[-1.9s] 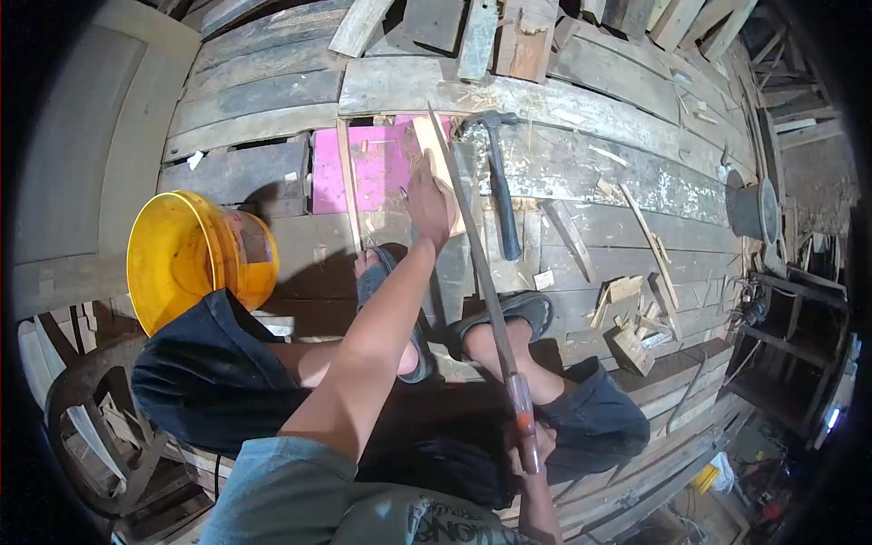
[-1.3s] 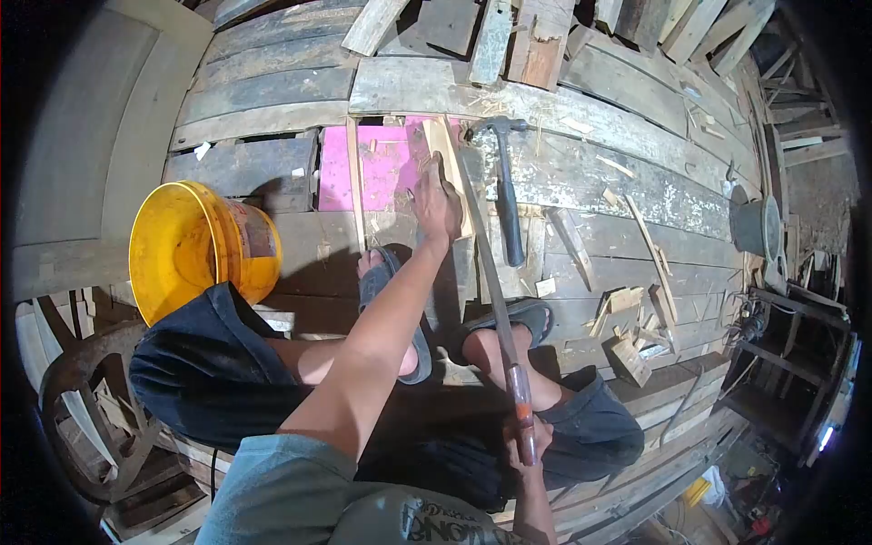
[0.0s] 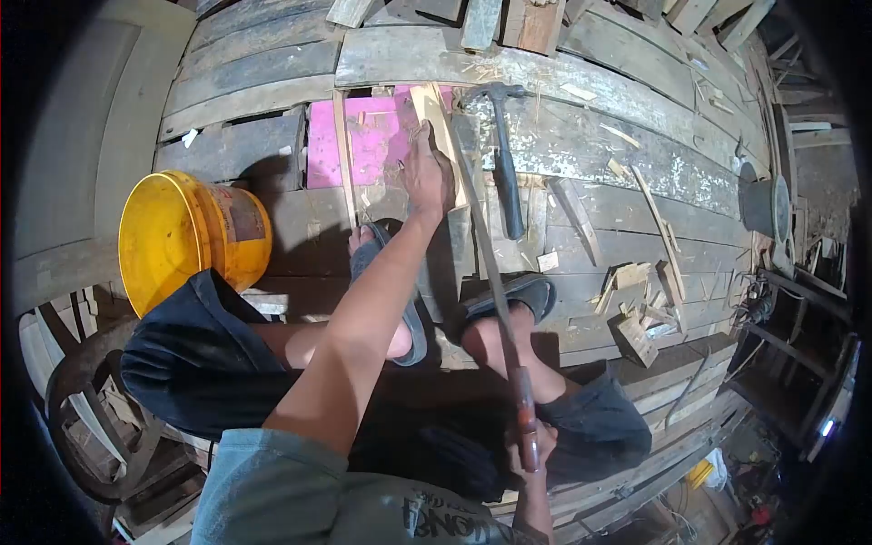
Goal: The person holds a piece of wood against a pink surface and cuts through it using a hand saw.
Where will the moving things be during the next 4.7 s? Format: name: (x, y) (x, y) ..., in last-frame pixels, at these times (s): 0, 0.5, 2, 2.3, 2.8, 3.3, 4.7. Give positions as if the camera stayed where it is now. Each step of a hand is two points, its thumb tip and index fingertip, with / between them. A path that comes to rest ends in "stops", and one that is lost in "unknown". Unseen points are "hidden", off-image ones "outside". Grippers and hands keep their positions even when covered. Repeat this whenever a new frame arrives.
hand saw with red-brown handle: (499, 293) (500, 270) (497, 301) (495, 287) (500, 264) (485, 252) (503, 263)
short pale piece of wood: (440, 139) (435, 133) (436, 128) (432, 125) (436, 128) (430, 125) (462, 130)
right hand: (504, 436)/(511, 433) (506, 410)/(515, 395) (500, 425)/(508, 421) (500, 422)/(508, 421) (506, 408)/(508, 407) (495, 383)/(501, 378) (502, 386)/(508, 383)

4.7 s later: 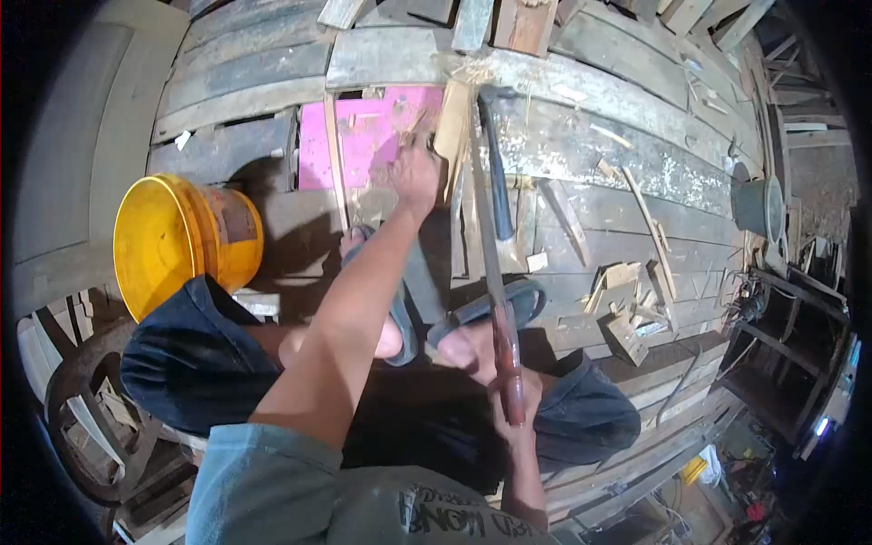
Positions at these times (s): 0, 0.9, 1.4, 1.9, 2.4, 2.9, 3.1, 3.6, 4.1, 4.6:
hand saw with red-brown handle: (490, 266) (485, 283) (506, 291) (513, 284) (494, 247) (498, 260) (512, 297) (504, 300) (505, 295) (496, 253)
short pale piece of wood: (451, 132) (431, 152) (458, 154) (440, 151) (439, 151) (438, 148) (446, 145) (445, 148) (445, 145) (458, 150)
left hand: (430, 157)/(425, 139) (431, 177)/(419, 149) (440, 172)/(426, 150) (435, 173)/(419, 149) (437, 184)/(422, 158) (435, 179)/(424, 156) stops
right hand: (489, 386)/(495, 383) (488, 416)/(495, 402) (499, 447)/(507, 436) (520, 424)/(534, 419) (507, 390)/(514, 374) (511, 382)/(518, 370) (524, 458)/(536, 428) (523, 467)/(528, 439) (524, 457)/(526, 430) (507, 380)/(516, 373)

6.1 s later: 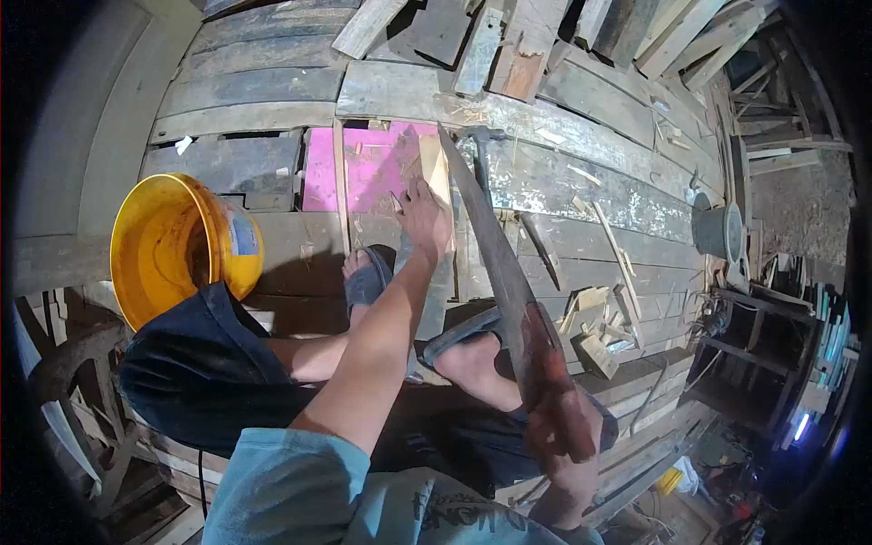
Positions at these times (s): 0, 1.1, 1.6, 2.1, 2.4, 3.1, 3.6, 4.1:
hand saw with red-brown handle: (511, 293) (519, 291) (518, 294) (525, 261) (553, 252) (530, 281) stops
short pale piece of wood: (436, 177) (435, 175) (435, 177) (460, 176) (461, 176) (444, 182) stops
left hand: (434, 197)/(422, 178) (432, 195)/(421, 180) (435, 198)/(421, 181) (445, 191)/(433, 176) (463, 196)/(441, 174) (441, 204)/(426, 188) stops
right hand: (538, 424)/(541, 408) (556, 417)/(565, 397) (550, 394)/(551, 380) (549, 357)/(546, 359) (597, 315)/(586, 290) (546, 422)/(553, 408) (551, 399)/(555, 393) (552, 402)/(551, 394)

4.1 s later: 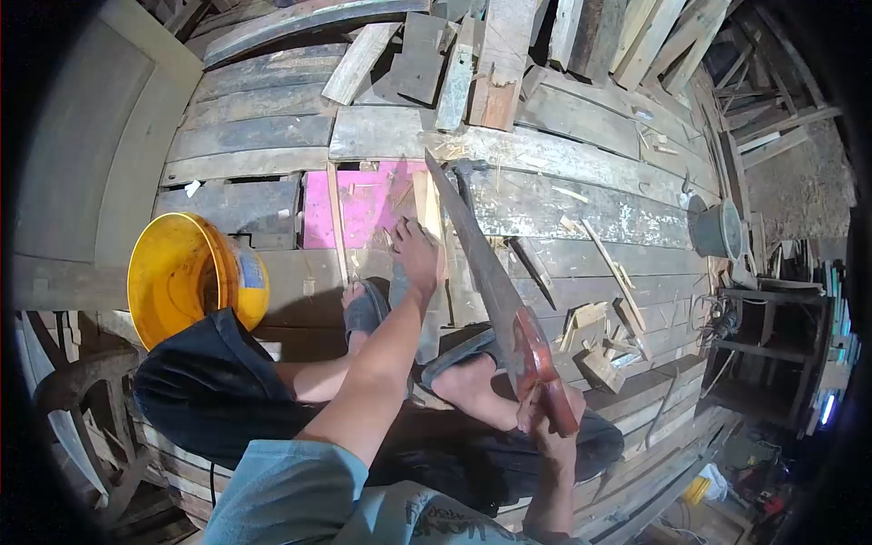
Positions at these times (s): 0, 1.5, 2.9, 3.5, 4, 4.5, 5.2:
hand saw with red-brown handle: (499, 293) (510, 325) (499, 317) (503, 318) (488, 322) (486, 317) (499, 306)
right hand: (529, 406)/(532, 401) (570, 419)/(542, 408) (529, 429)/(529, 425) (524, 428)/(523, 427) (499, 439)/(493, 441) (538, 406)/(531, 412) (518, 421)/(517, 422)

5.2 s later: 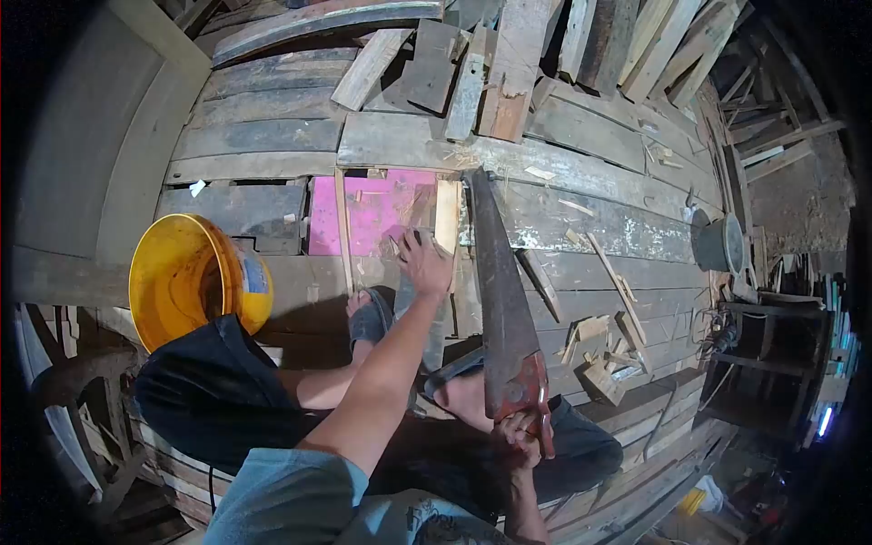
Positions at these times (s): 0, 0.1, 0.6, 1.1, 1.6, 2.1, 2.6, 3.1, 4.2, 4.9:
hand saw with red-brown handle: (507, 320) (508, 321) (500, 323) (486, 329) (488, 311) (485, 300) (483, 289) (487, 291) (502, 325) (487, 276)
right hand: (522, 435)/(521, 436) (522, 436)/(522, 436) (511, 436)/(511, 436) (488, 440)/(495, 437) (493, 411)/(494, 407) (486, 395)/(491, 388) (490, 390)/(495, 375) (493, 387)/(499, 378) (514, 431)/(512, 410) (486, 357)/(497, 352)

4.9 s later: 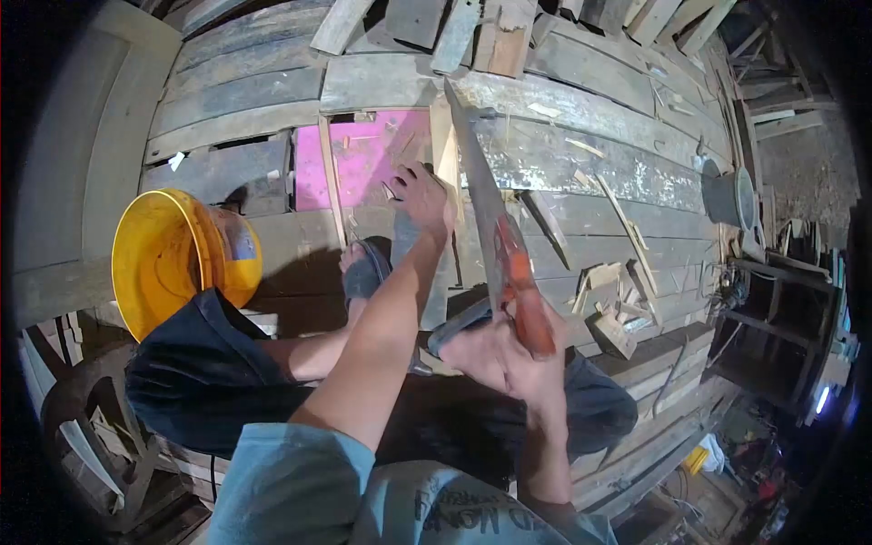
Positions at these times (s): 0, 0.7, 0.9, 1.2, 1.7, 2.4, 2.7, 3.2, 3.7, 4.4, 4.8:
hand saw with red-brown handle: (493, 221) (512, 275) (494, 231) (496, 250) (492, 227) (516, 275) (487, 223) (488, 213) (494, 229) (521, 237) (514, 245)
left hand: (430, 177)/(413, 166) (431, 182)/(417, 171) (427, 177)/(416, 167) (430, 180)/(415, 167) (429, 181)/(413, 167) (431, 179)/(417, 169) (433, 175)/(417, 163) (430, 178)/(414, 168) (430, 178)/(418, 164) (436, 183)/(417, 168) (442, 161)/(423, 157)
right hand: (495, 317)/(508, 311) (524, 384)/(530, 379) (506, 334)/(508, 324) (507, 350)/(511, 337) (503, 322)/(509, 311) (532, 393)/(541, 383) (493, 321)/(505, 307) (503, 314)/(507, 296) (517, 336)/(522, 326) (533, 358)/(538, 340) (535, 368)/(540, 355)

